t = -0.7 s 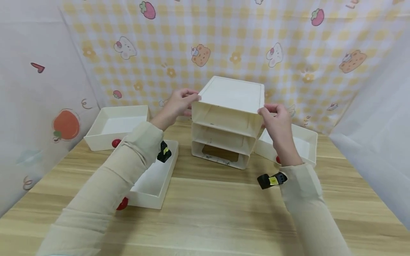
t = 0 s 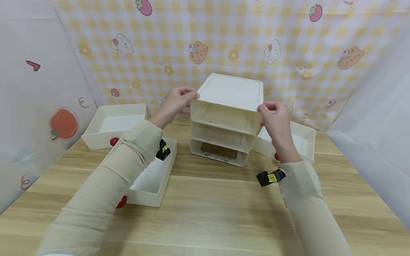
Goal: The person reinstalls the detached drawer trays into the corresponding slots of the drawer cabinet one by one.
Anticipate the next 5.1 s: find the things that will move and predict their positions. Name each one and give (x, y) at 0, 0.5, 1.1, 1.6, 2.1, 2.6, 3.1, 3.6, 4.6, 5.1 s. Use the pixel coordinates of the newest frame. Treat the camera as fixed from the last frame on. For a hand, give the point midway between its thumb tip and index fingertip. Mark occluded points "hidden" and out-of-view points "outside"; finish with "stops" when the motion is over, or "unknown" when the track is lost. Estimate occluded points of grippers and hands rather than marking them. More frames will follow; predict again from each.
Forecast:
cream plastic drawer cabinet: (226, 119) (225, 118) (225, 118) (223, 121) (222, 124) (221, 127) stops
left hand: (195, 92) (194, 93) (192, 94) (191, 95) (189, 98) (188, 100) (188, 103) (188, 102) (176, 102) (150, 124)
right hand: (260, 106) (260, 106) (259, 107) (257, 109) (257, 112) (258, 117) stops

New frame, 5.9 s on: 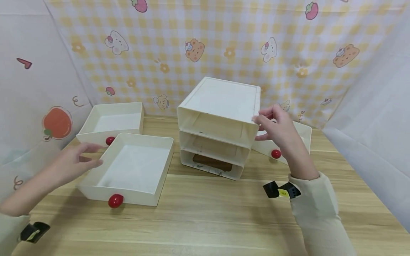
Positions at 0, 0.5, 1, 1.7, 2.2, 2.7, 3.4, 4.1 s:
cream drawer tray with red knob: (129, 169) (129, 169) (130, 169) (129, 169) (129, 170) (130, 169) (131, 171) (132, 178)
left hand: (98, 155) (92, 167) (88, 170) (87, 171) (87, 172) (88, 173) (88, 174) (86, 181)

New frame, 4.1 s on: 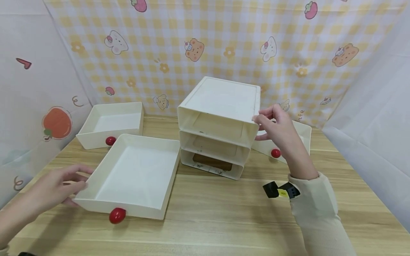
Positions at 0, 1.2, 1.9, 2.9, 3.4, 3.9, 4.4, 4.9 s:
cream drawer tray with red knob: (133, 177) (147, 189) (173, 196) (188, 201) (193, 201) (196, 199) (198, 198) (200, 194)
left hand: (86, 181) (100, 189) (130, 191) (146, 197) (150, 196) (155, 194) (157, 193) (160, 187)

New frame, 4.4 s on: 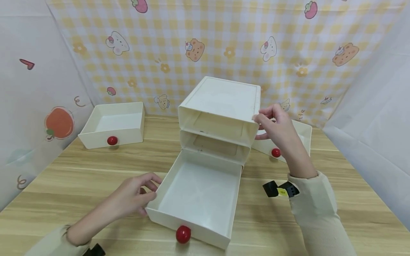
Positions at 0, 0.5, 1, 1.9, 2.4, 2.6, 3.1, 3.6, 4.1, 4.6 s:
cream drawer tray with red knob: (198, 196) (200, 192) (204, 186) (207, 176) stops
left hand: (158, 191) (161, 185) (167, 178) (174, 163) (174, 161) (173, 164) (180, 204) (186, 212) (187, 211) (188, 206)

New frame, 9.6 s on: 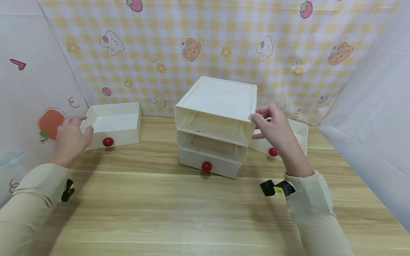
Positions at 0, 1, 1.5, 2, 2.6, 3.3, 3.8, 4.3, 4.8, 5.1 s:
cream drawer tray with red knob: (110, 126) (110, 126) (112, 127) (114, 128) (116, 130) (124, 136) (127, 143) (127, 154) (126, 170) (126, 176)
left hand: (82, 121) (64, 133) unknown

